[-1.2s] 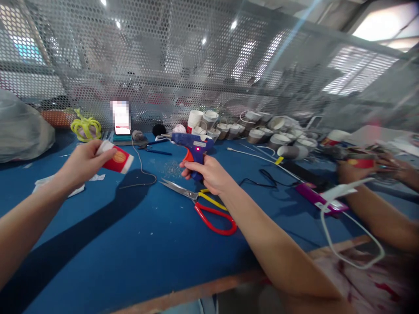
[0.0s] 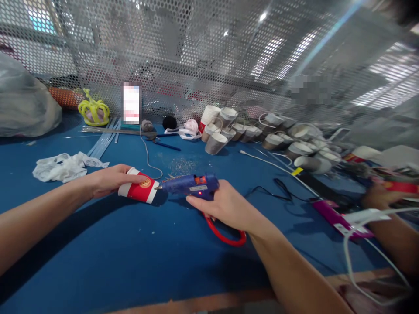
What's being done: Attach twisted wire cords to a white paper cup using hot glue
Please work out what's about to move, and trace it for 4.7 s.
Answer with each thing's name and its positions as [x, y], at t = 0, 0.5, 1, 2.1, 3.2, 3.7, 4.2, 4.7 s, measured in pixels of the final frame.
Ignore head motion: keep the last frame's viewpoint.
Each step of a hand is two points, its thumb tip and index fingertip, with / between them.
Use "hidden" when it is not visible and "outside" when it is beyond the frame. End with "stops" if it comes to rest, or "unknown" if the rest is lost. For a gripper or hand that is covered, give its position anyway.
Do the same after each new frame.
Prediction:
red and white paper cup: [139, 186] [139, 187] [141, 179] [142, 170] stops
blue hot glue gun: [194, 188] [193, 186] [199, 178] [204, 174] stops
left hand: [150, 179]/[150, 183] [149, 180]/[150, 184] [149, 174]/[150, 176] [148, 164]/[150, 166] stops
right hand: [189, 198]/[206, 207] [189, 197]/[205, 209] [190, 189]/[195, 200] [193, 185]/[196, 196] [195, 184]/[198, 196] [196, 184]/[204, 197] stops

